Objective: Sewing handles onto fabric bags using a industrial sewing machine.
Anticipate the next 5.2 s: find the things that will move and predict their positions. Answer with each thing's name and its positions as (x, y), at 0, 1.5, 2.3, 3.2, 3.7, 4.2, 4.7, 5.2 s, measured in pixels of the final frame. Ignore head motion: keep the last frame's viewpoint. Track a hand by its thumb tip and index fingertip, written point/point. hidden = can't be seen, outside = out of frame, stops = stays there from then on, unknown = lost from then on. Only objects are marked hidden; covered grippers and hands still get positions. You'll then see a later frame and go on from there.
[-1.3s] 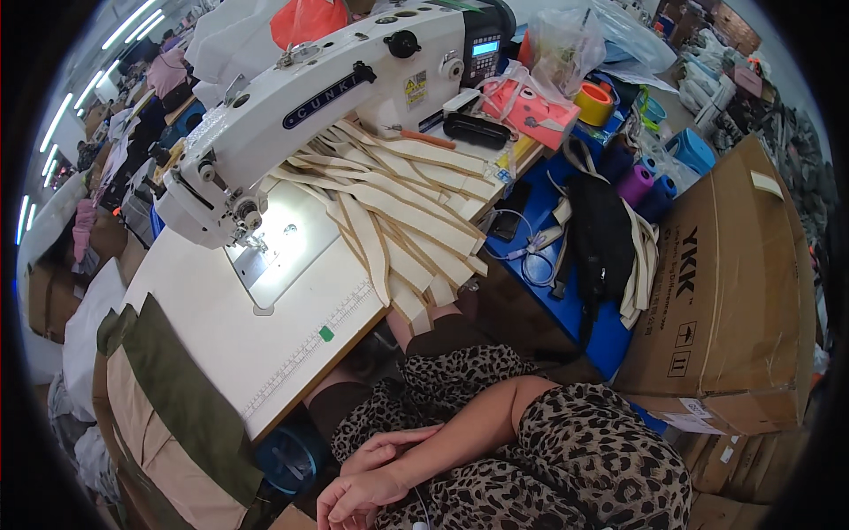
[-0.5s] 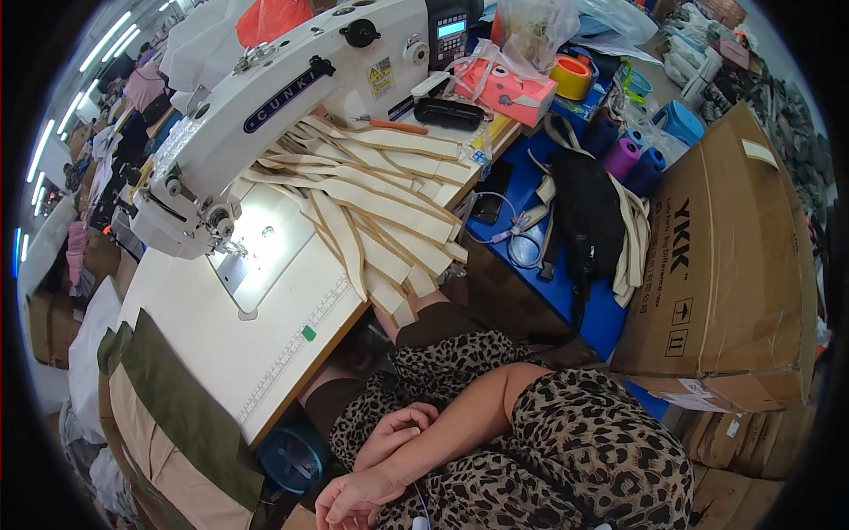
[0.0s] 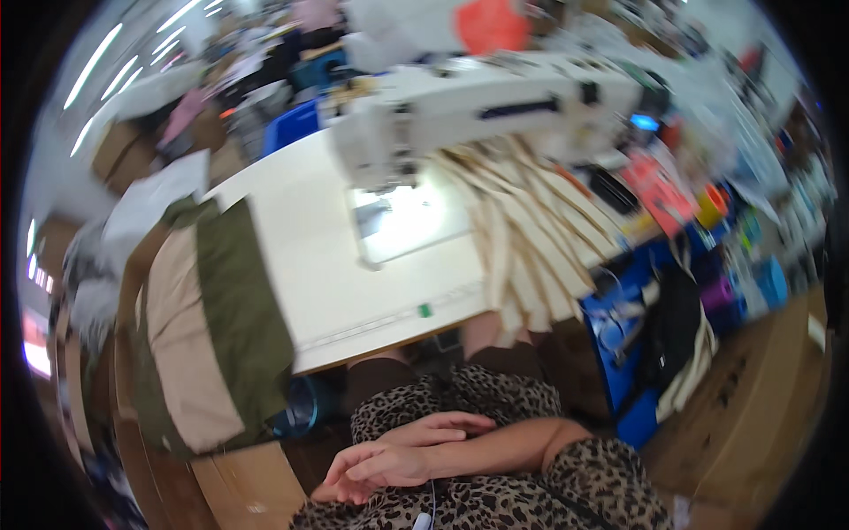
green and beige fabric bag panel: (192, 331) (191, 357) (256, 333) (265, 340) (274, 338) (279, 330) (275, 333) (274, 322)
left hand: (460, 429)/(479, 420) (327, 365)/(319, 332) (341, 321)/(310, 281) (341, 314)/(314, 275) (340, 318)/(311, 279) (331, 336)/(305, 294) (365, 279)/(345, 234) (399, 278)/(378, 227)
right hand: (347, 474)/(327, 481) (422, 360)/(407, 342) (436, 335)/(418, 333) (460, 432)/(444, 432) (533, 424)/(502, 395) (443, 394)/(410, 363) (443, 396)/(415, 383) (490, 344)/(476, 333)

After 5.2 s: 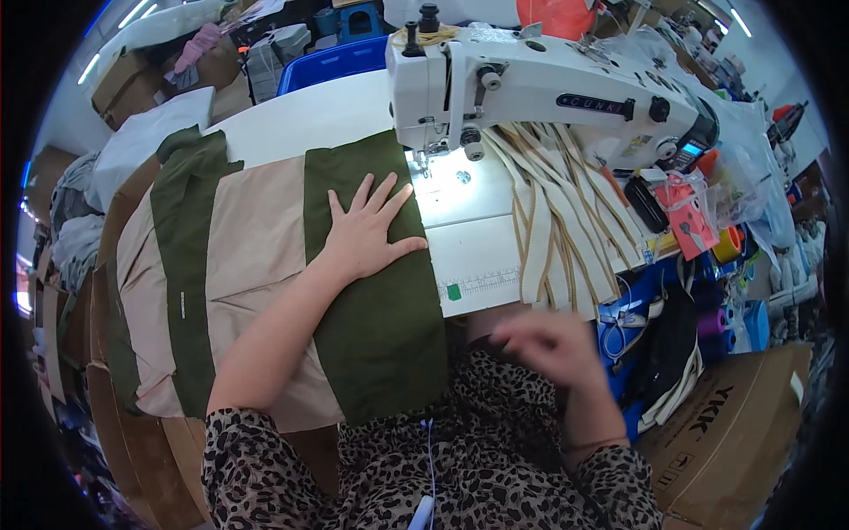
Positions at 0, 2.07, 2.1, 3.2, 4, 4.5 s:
green and beige fabric bag panel: (272, 278) (280, 295) (280, 295) (280, 295) (273, 292) (271, 289)
cream handle strap with tan edges: hidden (345, 290) (345, 290) (310, 304) (305, 290) (304, 282)
left hand: (421, 248)/(406, 189) (255, 199)/(275, 188) (255, 196)/(273, 186) (408, 212)/(386, 215) (410, 236)/(416, 226) (407, 238)/(414, 228)
right hand: (516, 336)/(504, 323) (514, 377)/(509, 334) (513, 382)/(507, 333) (448, 331)/(430, 321) stops

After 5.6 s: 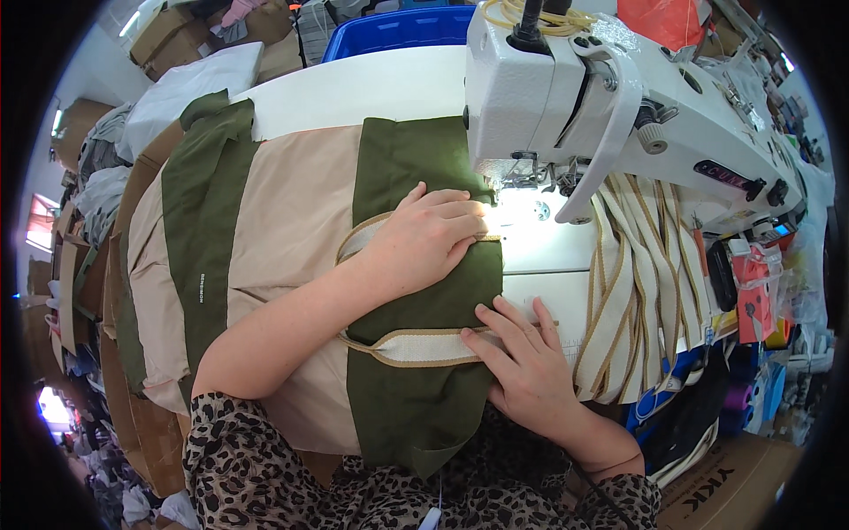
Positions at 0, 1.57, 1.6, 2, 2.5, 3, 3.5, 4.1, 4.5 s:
green and beige fabric bag panel: (299, 276) (303, 274) (302, 274) (302, 275) (302, 266) (304, 267) (302, 274) (290, 309) (304, 294)
cream handle strap with tan edges: (338, 272) (344, 269) (343, 269) (343, 269) (347, 248) (349, 246) (346, 246) (336, 262) (324, 264)
left hand: (471, 239)/(479, 229) (472, 223)/(482, 214) (471, 223)/(482, 214) (467, 225)/(485, 221) (465, 201)/(486, 198) (461, 191)/(483, 189) (462, 212)/(482, 201) (267, 211)/(285, 180) (472, 344)/(496, 313)
right hand: (488, 376)/(472, 334) (499, 359)/(479, 322) (500, 359)/(479, 324) (503, 360)/(479, 338) (500, 340)/(483, 319) (489, 339)/(480, 311) (499, 341)/(485, 308) (550, 337)/(539, 324) (535, 360)/(517, 331)

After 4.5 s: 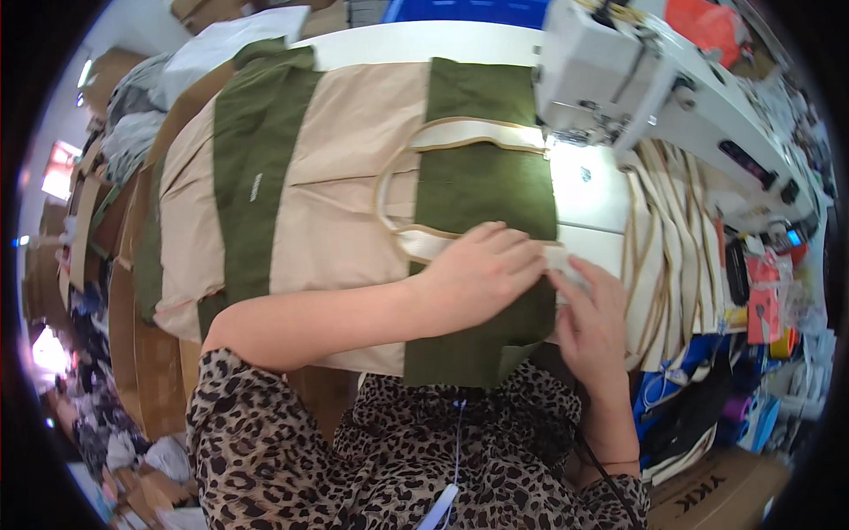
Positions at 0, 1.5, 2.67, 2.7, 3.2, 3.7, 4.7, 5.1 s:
green and beige fabric bag panel: (361, 212) (367, 155) (360, 140) (360, 140) (362, 140) (362, 142) (373, 134) (372, 133)
cream handle strap with tan edges: (381, 192) (386, 125) (383, 118) (383, 118) (385, 118) (384, 119) (394, 106) (394, 104)
left hand: (513, 287)/(539, 259) (500, 200)/(526, 190) (498, 199)/(527, 186) (497, 199)/(527, 186) (494, 195)/(530, 185) (498, 195)/(527, 184) (503, 183)/(529, 176) (501, 181)/(535, 176)
right hand: (567, 313)/(555, 279) (539, 274)/(541, 247) (542, 279)/(538, 256) (542, 280)/(538, 256) (539, 281)/(537, 257) (541, 280)/(539, 255) (547, 271)/(544, 251) (549, 270)/(547, 251)

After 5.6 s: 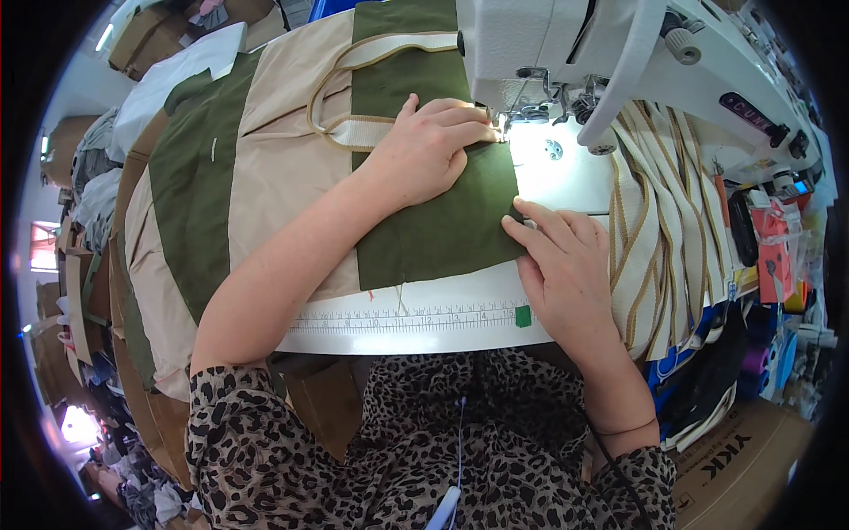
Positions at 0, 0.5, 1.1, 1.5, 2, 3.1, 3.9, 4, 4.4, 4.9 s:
green and beige fabric bag panel: (295, 148) (295, 152) (268, 283) (277, 301) (223, 483) (257, 432) (205, 462) stops
green and beige fabric bag panel: (143, 262) (143, 262) (143, 262) (143, 262) (143, 262) (143, 262) (168, 273) (181, 279) (228, 302) (280, 284)
cream handle strap with tan edges: (313, 103) (312, 104) (282, 281) (284, 298) (293, 383) (298, 406) stops
left hand: (451, 147)/(488, 136) (456, 144)/(488, 135) (408, 310)/(421, 309) (238, 217)/(220, 214) (197, 483)/(196, 478) (271, 339)/(245, 338) (308, 256)/(308, 250) (356, 291)/(356, 285) (432, 348)/(434, 327) (432, 239)/(432, 171)
right hand: (526, 260)/(515, 228) (529, 259)/(518, 226) (442, 359)/(439, 268) (351, 315)/(344, 284) (315, 408)/(309, 395) (355, 373)/(352, 361) (447, 399)/(425, 379) (467, 385)/(449, 359) (487, 332)/(461, 320) (571, 369)/(590, 338)

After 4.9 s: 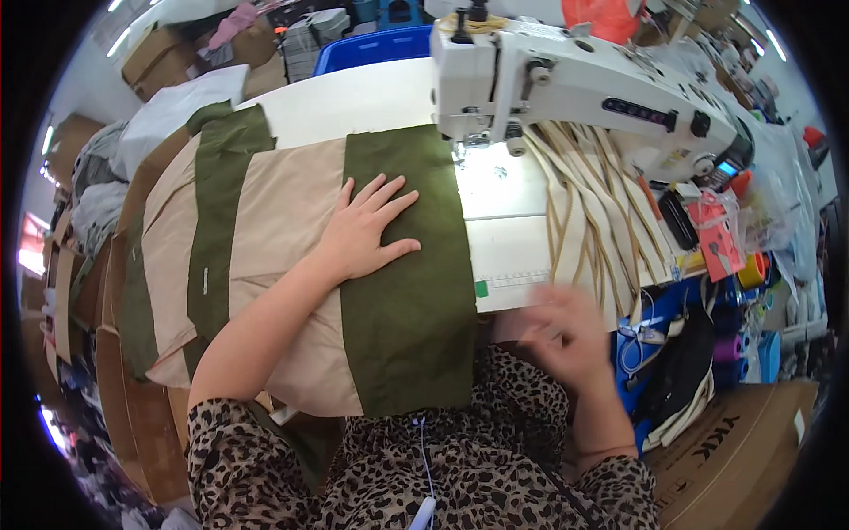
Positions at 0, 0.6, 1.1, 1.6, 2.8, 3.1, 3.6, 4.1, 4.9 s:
green and beige fabric bag panel: (292, 265) (299, 261) (299, 261) (305, 250) (311, 226) (312, 222) (313, 220) (312, 222) (313, 227)
cream handle strap with tan edges: hidden (459, 342) (363, 303) (382, 289) (379, 260) (378, 252) (378, 247) (378, 248) (381, 229)
left hand: (411, 245)/(413, 193) (516, 263)/(513, 254) (434, 208)/(430, 209) (447, 228)/(453, 219) (447, 201)/(454, 191) (448, 196)/(455, 186) (447, 192)/(453, 184) (444, 192)/(457, 190) (443, 170)/(458, 168)
right hand: (528, 333)/(538, 302) (452, 405)/(440, 395) (445, 383)/(426, 375) (487, 329)/(467, 307) (478, 312)/(465, 274) (477, 310)/(464, 269) (480, 308)/(465, 267) (479, 310)/(466, 270) (482, 286)/(467, 247)

